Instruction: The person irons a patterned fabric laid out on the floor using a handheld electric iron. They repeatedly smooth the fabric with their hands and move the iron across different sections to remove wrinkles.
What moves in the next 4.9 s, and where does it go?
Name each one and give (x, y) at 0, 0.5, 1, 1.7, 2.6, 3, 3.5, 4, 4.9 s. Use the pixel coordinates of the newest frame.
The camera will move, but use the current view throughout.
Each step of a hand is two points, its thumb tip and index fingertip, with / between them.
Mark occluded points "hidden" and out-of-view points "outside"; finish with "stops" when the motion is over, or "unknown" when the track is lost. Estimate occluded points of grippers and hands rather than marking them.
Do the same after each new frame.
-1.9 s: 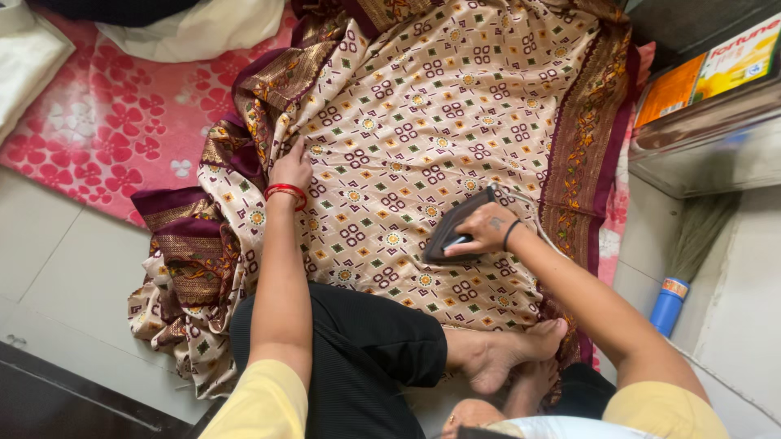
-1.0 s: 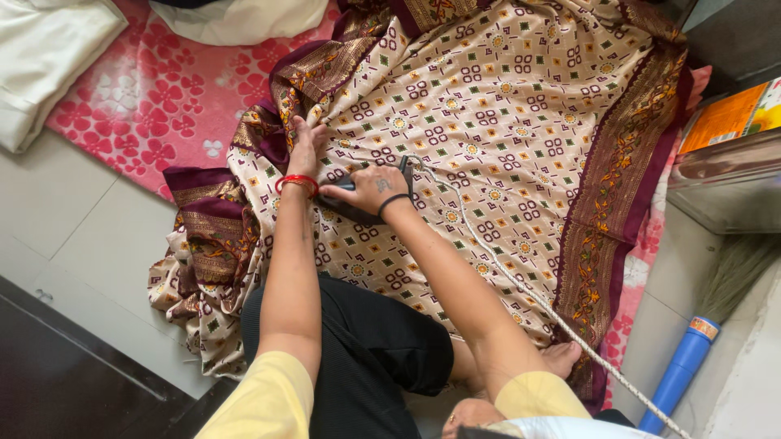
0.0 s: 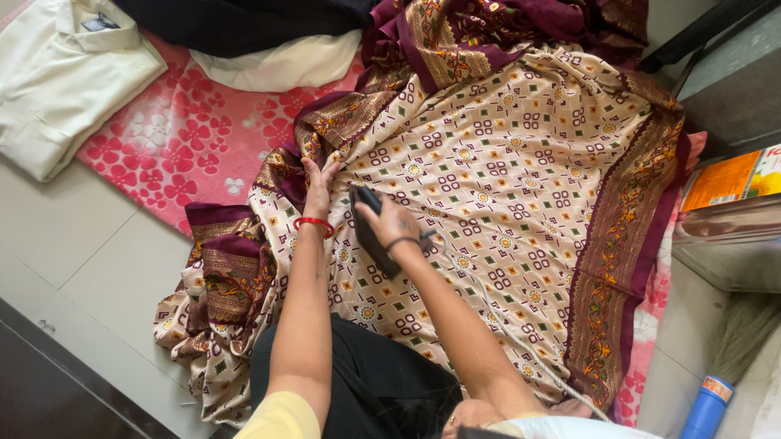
black electric iron: (382, 232) (396, 190) (442, 276) (413, 157) (414, 220) (423, 129) (433, 183) (452, 260) (496, 152)
cream and maroon patterned saree: (445, 201) (440, 216) (448, 205) (438, 197) (461, 189) (454, 180) (449, 193) stops
left hand: (303, 161)/(338, 163) (310, 161)/(334, 159) (389, 185)/(387, 173) (364, 173)/(369, 164) (408, 111)/(404, 105) (387, 102)/(390, 81) (383, 125)/(374, 106) (409, 210)/(405, 192) (414, 212)/(407, 187)
right hand: (355, 205)/(377, 197) (381, 157)/(406, 162) (432, 244)/(434, 253) (424, 111)/(420, 130) (413, 179)/(411, 194) (432, 81)/(429, 101) (439, 139)/(437, 158) (455, 219)/(453, 234) (512, 109)/(505, 129)

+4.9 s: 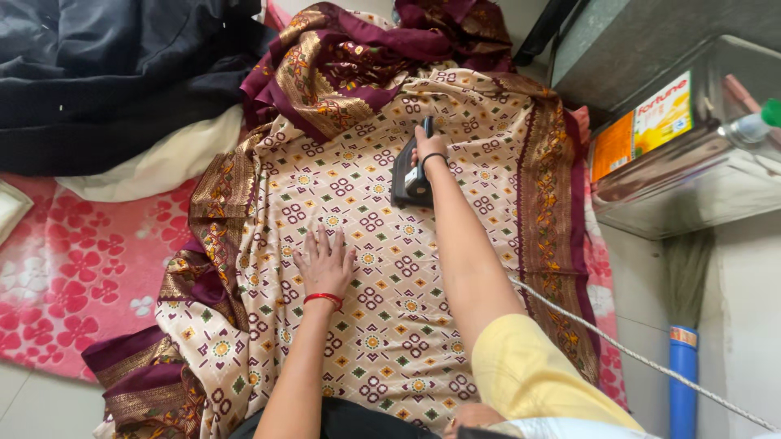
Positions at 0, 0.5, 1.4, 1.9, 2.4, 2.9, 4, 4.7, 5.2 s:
black electric iron: (415, 168) (423, 264) (462, 178) (475, 281) (498, 196) (528, 190) (554, 215) (560, 240) (558, 294)
left hand: (352, 251)/(339, 228) (362, 261)/(352, 235) (362, 256)/(352, 230) (376, 270)/(372, 245) (372, 268)/(371, 240) (371, 267)/(367, 239) (363, 264)/(355, 235) stops
right hand: (416, 126)/(416, 145) (422, 222)/(425, 239) (467, 136)/(467, 154) (476, 242)/(477, 259) (499, 158)/(501, 178) (532, 152)/(534, 174) (557, 179)/(558, 200) (559, 197)/(560, 220) (547, 262)/(558, 281)

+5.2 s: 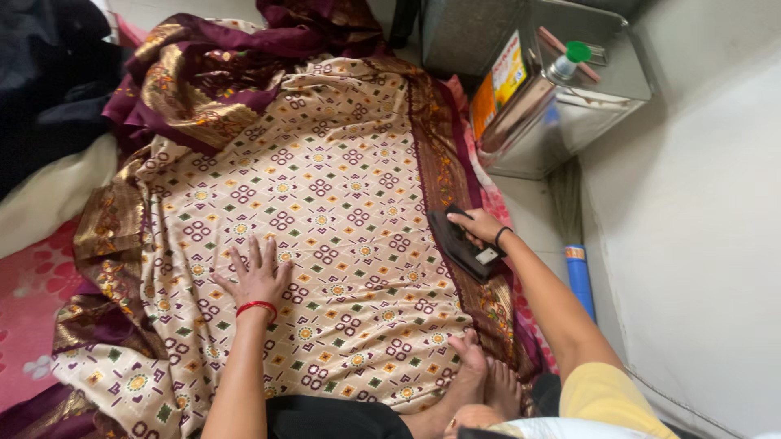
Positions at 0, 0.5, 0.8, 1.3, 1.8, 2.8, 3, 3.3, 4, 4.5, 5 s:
black electric iron: (466, 241) (375, 224) (337, 190) (444, 172) (479, 236) (397, 254) (364, 268) (357, 256) (488, 244) (543, 226) (559, 216)
left hand: (289, 262)/(269, 239) (285, 257)/(262, 236) (285, 259)/(261, 237) (286, 260)/(262, 238) (297, 267)/(271, 244) (306, 294)/(265, 243) (295, 293)/(260, 245) (282, 286)/(249, 243) (279, 287)/(245, 244) stops
right hand: (451, 217)/(464, 230) (351, 210)/(361, 218) (309, 163)/(331, 177) (437, 135)/(445, 155) (470, 199)/(480, 220) (377, 240)/(386, 245) (338, 261)/(352, 265) (331, 237)/(350, 246) (477, 208)/(487, 227) (544, 217)/(551, 213) (561, 222)/(575, 217)

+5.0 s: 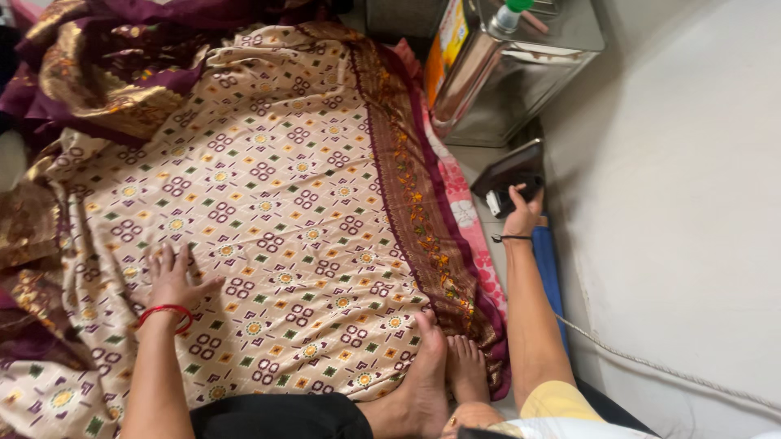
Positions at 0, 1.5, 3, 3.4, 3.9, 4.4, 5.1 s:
cream and maroon patterned saree: (238, 207) (246, 216) (245, 292) (251, 286) (242, 268) (216, 216) (179, 242)
left hand: (223, 284)/(184, 242) (96, 186)/(95, 186) (167, 417)/(164, 378) (178, 419)/(171, 394) (192, 252)/(182, 245) (216, 202)/(214, 193) (126, 227)/(138, 215)
right hand: (512, 189)/(525, 183) (407, 136)/(408, 133) (491, 305)/(491, 287) (479, 311)/(480, 297) (384, 223)/(386, 212) (284, 62)/(322, 61) (214, 213)/(207, 211)

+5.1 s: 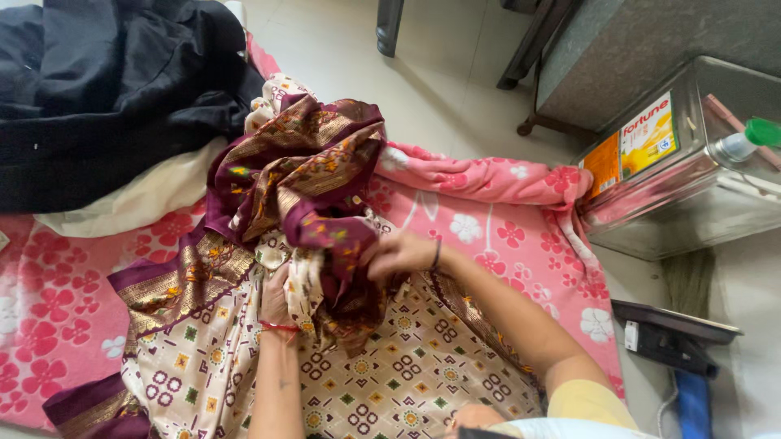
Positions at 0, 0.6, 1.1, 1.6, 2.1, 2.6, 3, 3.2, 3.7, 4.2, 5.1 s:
cream and maroon patterned saree: (323, 287) (330, 274) (313, 283) (275, 276) (285, 264) (303, 291) (341, 260) (362, 268) (372, 286) (406, 312) (404, 283)
pink floral blanket: (488, 232) (461, 207) (457, 200) (401, 195) (415, 187) (587, 253) stops
left hand: (284, 258)/(295, 248) (304, 260)/(313, 247) (311, 290)/(308, 269) (294, 284)/(290, 266) (304, 280)/(298, 265) (310, 299)/(302, 284) (327, 274)/(319, 256) (312, 270)/(292, 249) (257, 283)/(244, 269) (229, 302)/(222, 288) (375, 229)/(360, 199)
right hand: (372, 274)/(361, 266) (438, 113)/(445, 88) (292, 258)/(275, 251) (361, 143)/(358, 146) (456, 146)/(469, 138) (356, 312)/(338, 236) (479, 49)/(467, 3) (481, 131)/(480, 112) (525, 328)/(531, 335) (641, 377)/(654, 371) (543, 255)/(557, 249)

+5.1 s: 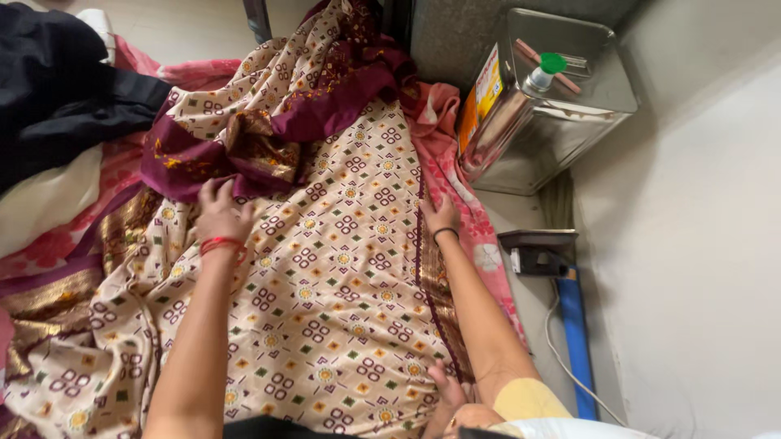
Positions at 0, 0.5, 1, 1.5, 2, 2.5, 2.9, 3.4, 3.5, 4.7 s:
cream and maroon patterned saree: (287, 250) (266, 233) (262, 250) (257, 242) (280, 250) (279, 281) (279, 282) (276, 277) (279, 272) (275, 230)
left hand: (251, 207)/(230, 182) (196, 163)/(183, 144) (241, 165)/(237, 145) (223, 179)/(221, 155) (294, 352)/(289, 303) (290, 371)/(268, 318) (285, 369)/(267, 315) (301, 325)/(294, 285) (316, 313)/(310, 278) (329, 276)/(313, 250)
right hand: (423, 204)/(435, 196) (383, 165)/(386, 169) (374, 138)/(382, 136) (384, 157)/(383, 139) (442, 261)/(440, 246) (460, 272)/(468, 263) (485, 287)/(489, 268) (464, 256)/(465, 252) (456, 240)/(456, 239) (416, 147)/(423, 125)

